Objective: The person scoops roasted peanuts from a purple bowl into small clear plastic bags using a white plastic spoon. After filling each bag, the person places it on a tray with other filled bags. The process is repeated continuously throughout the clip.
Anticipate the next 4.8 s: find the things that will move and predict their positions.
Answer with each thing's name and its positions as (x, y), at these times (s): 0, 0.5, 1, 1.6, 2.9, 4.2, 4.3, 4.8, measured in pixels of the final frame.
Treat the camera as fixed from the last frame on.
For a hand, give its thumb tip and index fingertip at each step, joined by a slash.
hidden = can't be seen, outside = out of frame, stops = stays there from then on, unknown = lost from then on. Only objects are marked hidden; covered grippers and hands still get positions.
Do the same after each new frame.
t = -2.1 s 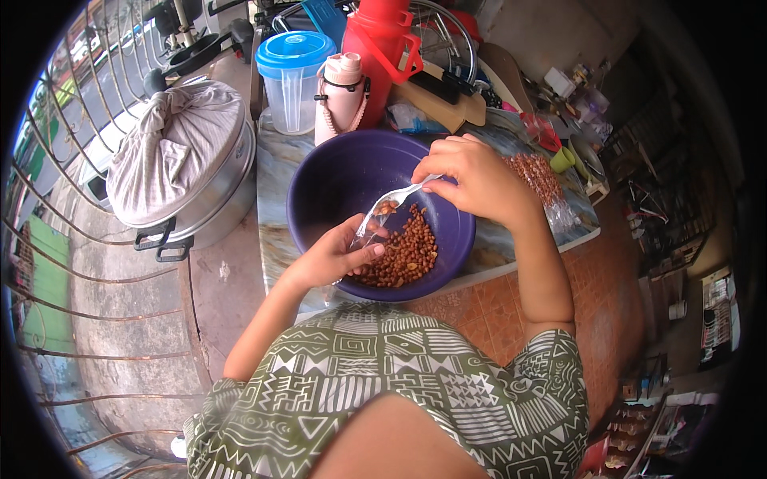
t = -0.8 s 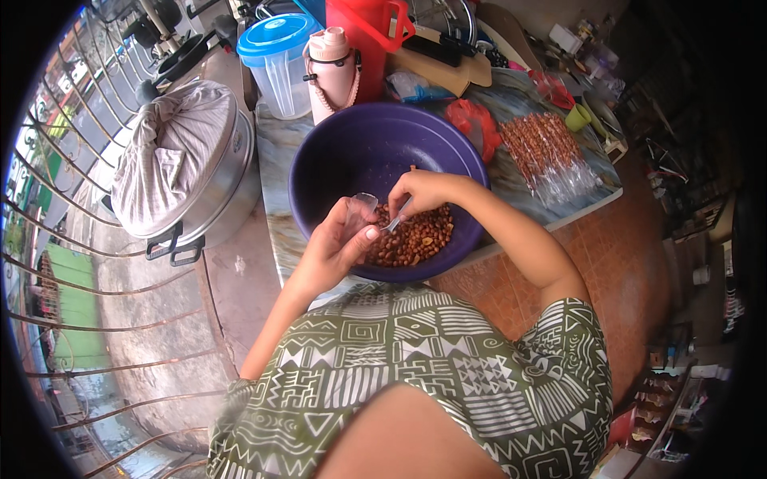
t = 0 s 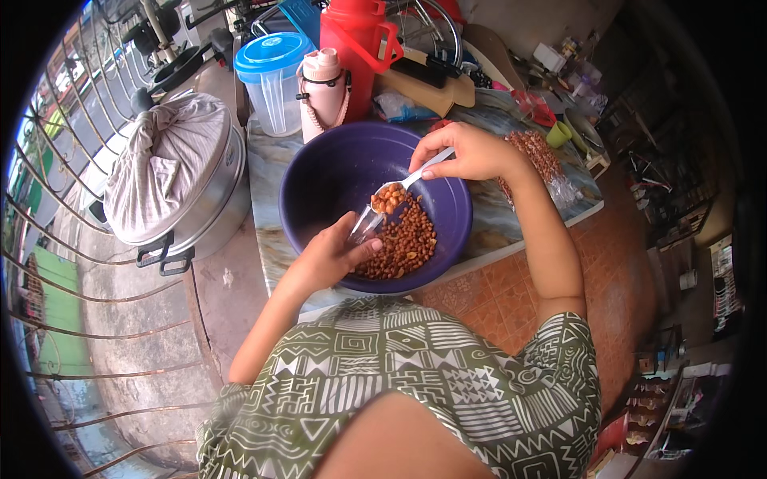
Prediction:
white plastic spoon: (410, 180) (404, 178) (396, 176) (418, 226) (400, 185) (391, 183) (405, 188) (408, 239)
small clear plastic bag: (364, 226) (365, 226) (364, 223) (292, 253) (357, 234) stops
left hand: (380, 243)/(365, 237) (381, 240)/(362, 234) (382, 239)/(360, 231) (317, 259)/(311, 256) (370, 250)/(359, 247) (373, 246)/(358, 242) (374, 246)/(361, 242) (372, 248)/(365, 244)
right hand: (427, 179)/(417, 171) (420, 173)/(413, 165) (416, 168)/(409, 159) (430, 221)/(422, 217) (416, 180)/(409, 175) (415, 176)/(409, 165) (422, 184)/(415, 175) (415, 239)/(407, 235)

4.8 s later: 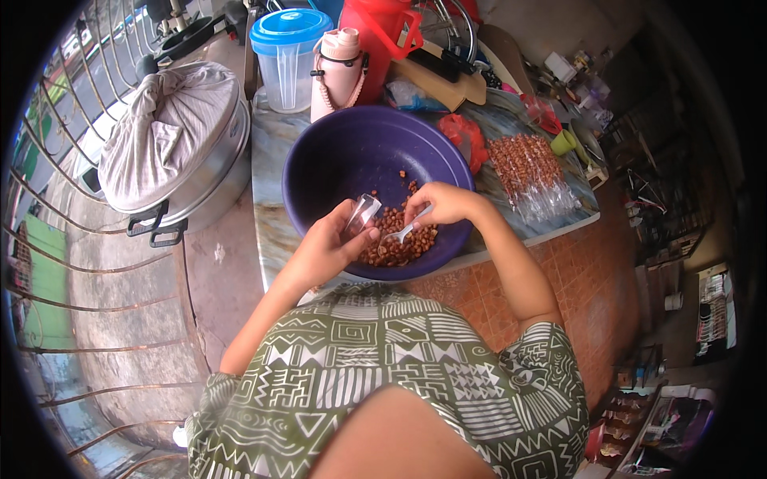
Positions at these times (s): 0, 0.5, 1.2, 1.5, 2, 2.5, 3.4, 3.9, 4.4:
white plastic spoon: (409, 228) (421, 174) (406, 171) (405, 174) (426, 178) (419, 223) (409, 219) (420, 166) (410, 173)
right hand: (415, 228)/(408, 223) (437, 174)/(428, 168) (425, 164)/(417, 157) (423, 168)/(414, 160) (446, 174)/(442, 167) (430, 221)/(427, 214) (418, 219)/(412, 214) (440, 164)/(433, 158) (431, 166)/(422, 158)

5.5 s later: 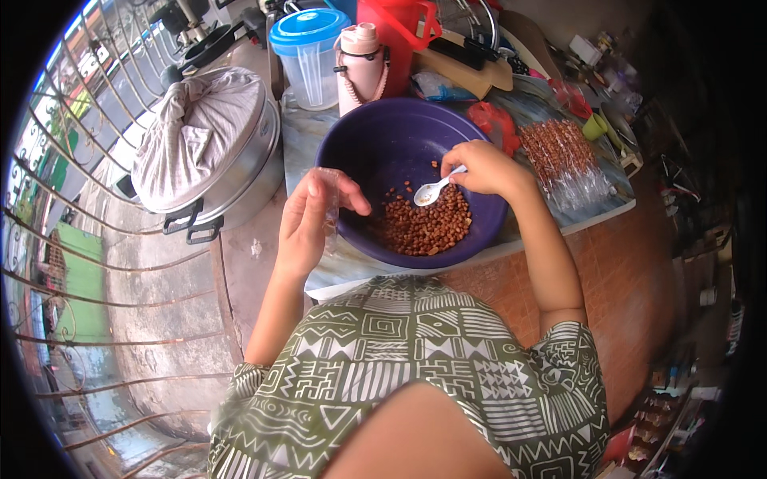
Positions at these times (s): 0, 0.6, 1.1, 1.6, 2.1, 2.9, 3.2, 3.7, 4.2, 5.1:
white plastic spoon: (439, 186) (428, 211) (459, 164) (449, 162) (440, 165) (454, 175) (458, 191) (433, 195) (441, 207) (439, 186)
small clear plastic bag: (327, 206) (397, 221) (399, 222) (407, 216) (406, 213) (404, 208) (409, 214) (401, 218) (409, 227) (411, 226)
left hand: (319, 184)/(358, 193) (391, 215)/(418, 216) (421, 236)/(414, 221) (426, 232)/(415, 223) (427, 230)/(420, 213) (430, 214)/(414, 212) (432, 238)/(408, 207) (419, 232)/(401, 181) (423, 240)/(402, 184) (426, 241)/(400, 174)
right hand: (453, 181)/(449, 174) (437, 212)/(430, 207) (476, 162)/(467, 156) (464, 160)/(456, 153) (460, 157)/(453, 150) (472, 173)/(468, 164) (473, 189)/(470, 181) (445, 194)/(442, 189) (450, 208)/(446, 203) (455, 180)/(447, 174)

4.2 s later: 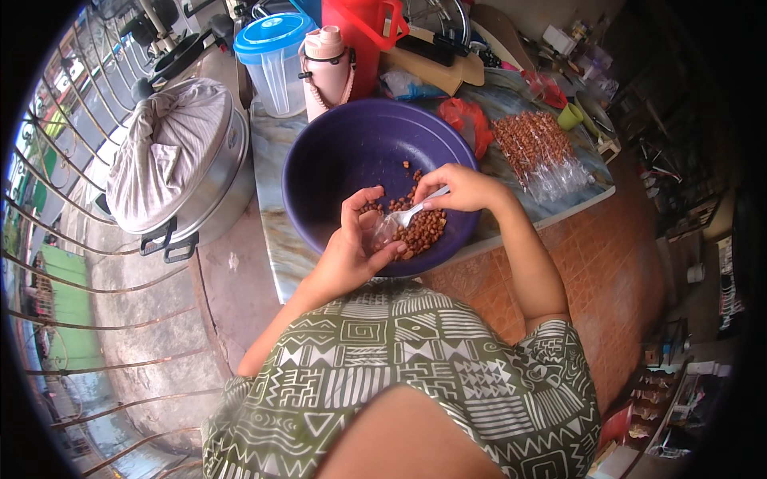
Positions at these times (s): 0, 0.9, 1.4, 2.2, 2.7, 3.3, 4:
white plastic spoon: (416, 210) (411, 190) (401, 194) (429, 212) (418, 220) hidden hidden
small clear plastic bag: (382, 234) (385, 232) (381, 231) (325, 258) (363, 254) (579, 76) (567, 120)
left hand: (398, 246)/(373, 190) (401, 246)/(371, 180) (401, 244)/(370, 180) (335, 215)/(307, 167) (355, 168)/(300, 107) (582, 56)/(570, 47) (589, 86)/(581, 85)
right hand: (425, 210)/(421, 204) (428, 183)/(419, 177) (429, 181)/(421, 177) (455, 205)/(444, 205) (440, 224)/(422, 214) (530, 265)/(524, 254) (521, 317)/(518, 312)

